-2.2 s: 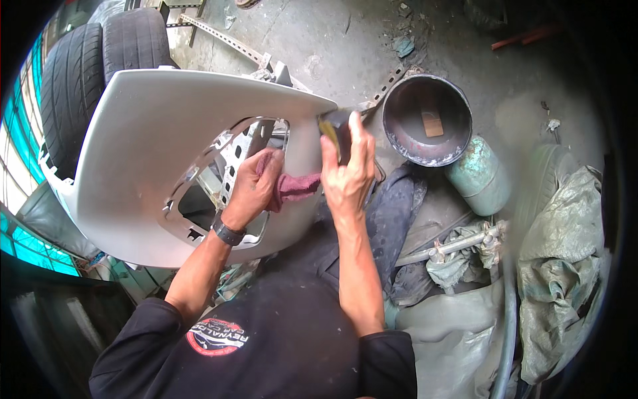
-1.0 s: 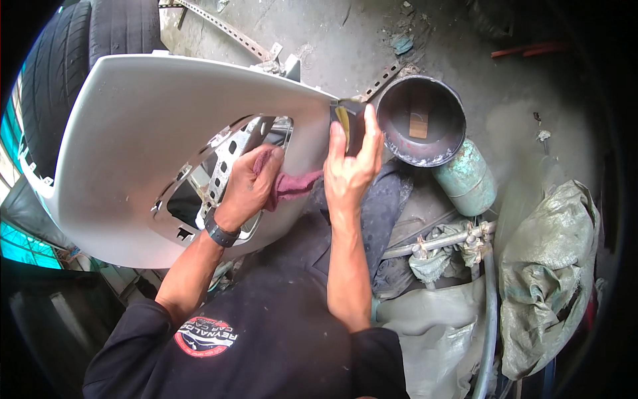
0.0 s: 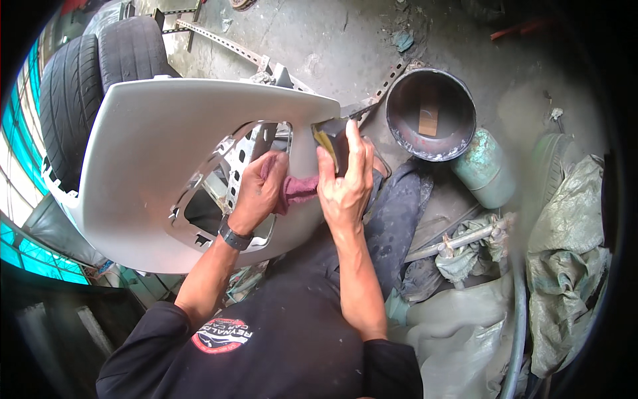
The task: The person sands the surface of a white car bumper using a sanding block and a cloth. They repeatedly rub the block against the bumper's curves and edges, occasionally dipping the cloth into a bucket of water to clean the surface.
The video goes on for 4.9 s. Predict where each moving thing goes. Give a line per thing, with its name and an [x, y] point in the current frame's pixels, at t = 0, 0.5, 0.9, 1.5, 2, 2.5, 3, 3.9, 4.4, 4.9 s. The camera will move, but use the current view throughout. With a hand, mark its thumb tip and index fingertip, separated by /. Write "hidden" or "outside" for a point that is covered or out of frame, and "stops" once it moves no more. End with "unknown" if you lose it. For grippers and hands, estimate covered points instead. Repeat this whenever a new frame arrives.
sanding block wrapped in dark sandpaper: [332, 144] [339, 134] [337, 135] [376, 143] [354, 169] [348, 146] [352, 131] [347, 128] [347, 133] [383, 117]
right hand: [323, 147]/[357, 120] [327, 142]/[359, 112] [329, 142]/[358, 113] [367, 154]/[390, 110] [366, 181]/[343, 110] [337, 153]/[368, 124] [340, 131]/[371, 108] [339, 129]/[368, 106] [336, 133]/[365, 111] [375, 120]/[402, 95]

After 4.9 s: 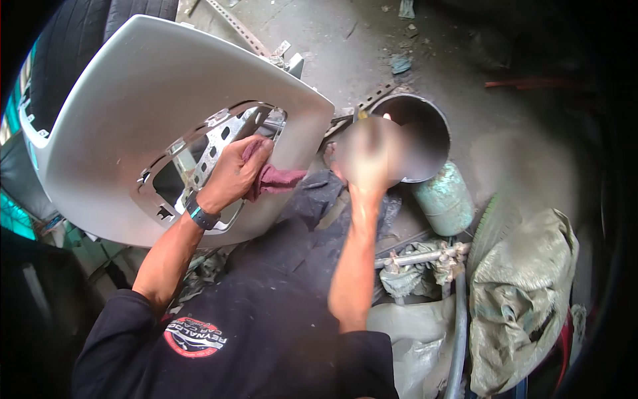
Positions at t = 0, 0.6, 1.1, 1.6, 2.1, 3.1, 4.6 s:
sanding block wrapped in dark sandpaper: [367, 130] [338, 141] [381, 174] [393, 168] [389, 172] [382, 175] [417, 137]
pink cloth: [273, 177] [266, 176] [262, 185] [239, 200] [271, 232] [305, 242] [400, 143]
left hand: [270, 142]/[270, 157] [256, 141]/[255, 157] [247, 146]/[251, 156] [218, 170]/[226, 171] [263, 218]/[264, 181] [289, 212]/[301, 208] [407, 137]/[407, 129]
right hand: [358, 130]/[389, 114] [342, 147]/[320, 110] [384, 159]/[387, 150] [410, 156]/[394, 153] [339, 147]/[325, 104] [403, 158]/[379, 155] [413, 126]/[412, 132]

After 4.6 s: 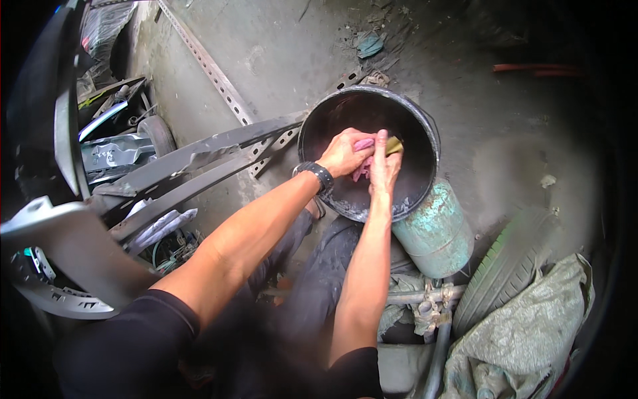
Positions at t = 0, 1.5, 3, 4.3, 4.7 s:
sanding block wrapped in dark sandpaper: [393, 147] [98, 197] [43, 207] [29, 175] [16, 214]
pink cloth: [364, 160] [101, 259] hidden [117, 229] [115, 226]
left hand: [374, 149]/[375, 136] [93, 257]/[101, 244] [143, 219]/[146, 209] [97, 214]/[130, 228] [97, 212]/[126, 226]
right hand: [384, 132]/[388, 138] [95, 228]/[106, 176] [71, 235]/[38, 215] [74, 190]/[17, 180] [51, 252]/[19, 199]

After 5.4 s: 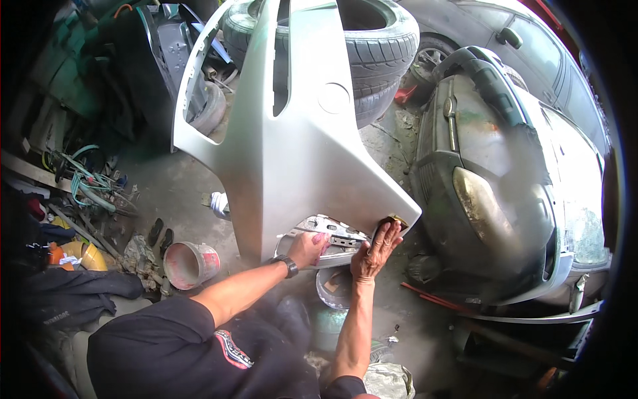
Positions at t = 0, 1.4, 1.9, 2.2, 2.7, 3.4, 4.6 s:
sanding block wrapped in dark sandpaper: [387, 230] [405, 213] [386, 192] [396, 212] [358, 187] [387, 225] [384, 202]
right hand: [360, 236]/[382, 215] [376, 221]/[395, 199] [370, 209]/[387, 185] [380, 212]/[406, 199] [344, 203]/[334, 172] [371, 224]/[398, 213] [358, 216]/[393, 200]

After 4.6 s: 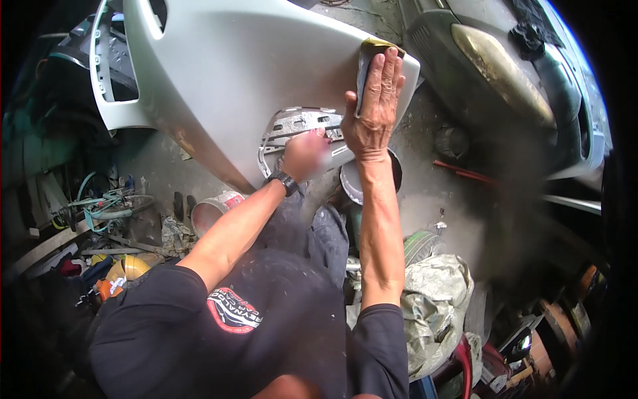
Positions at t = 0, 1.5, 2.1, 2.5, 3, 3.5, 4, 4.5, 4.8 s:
sanding block wrapped in dark sandpaper: [373, 68] [383, 110] [382, 93] [383, 108] [377, 75] [374, 94] [393, 130] [390, 76] [393, 120]
pink cloth: [322, 143] [311, 146] [316, 141] [313, 141] [308, 146] [307, 148] [309, 148] [299, 148] [308, 148]
left hand: [323, 132]/[317, 144] [319, 133]/[316, 146] [321, 129]/[319, 147] [317, 129]/[315, 146] [312, 127]/[307, 143] [309, 128]/[303, 145] [311, 127]/[303, 145] [310, 127]/[306, 144] [310, 123]/[306, 137]
right hand: [347, 95]/[383, 62] [359, 119]/[391, 95] [360, 109]/[390, 85] [359, 117]/[392, 94] [356, 91]/[395, 68] [356, 108]/[392, 83] [373, 127]/[398, 116] [360, 100]/[397, 83] [364, 115]/[394, 109]

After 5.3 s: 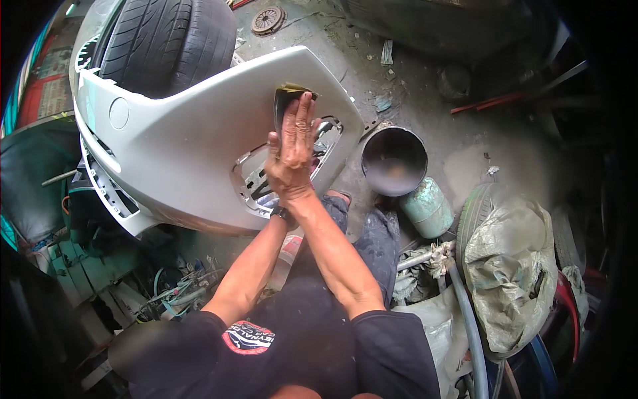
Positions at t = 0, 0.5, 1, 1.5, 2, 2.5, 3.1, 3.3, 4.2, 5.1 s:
sanding block wrapped in dark sandpaper: [289, 108] [339, 115] [325, 100] [258, 108] [317, 101] [262, 105] [296, 98] [260, 112] [326, 99] [310, 90]
right hand: [285, 129]/[308, 101] [309, 129]/[328, 103] [289, 125]/[309, 93] [270, 142]/[266, 91] [312, 131]/[307, 82] [278, 140]/[267, 81] [295, 133]/[288, 77] [282, 140]/[271, 87] [322, 119]/[327, 83] [296, 118]/[297, 73]

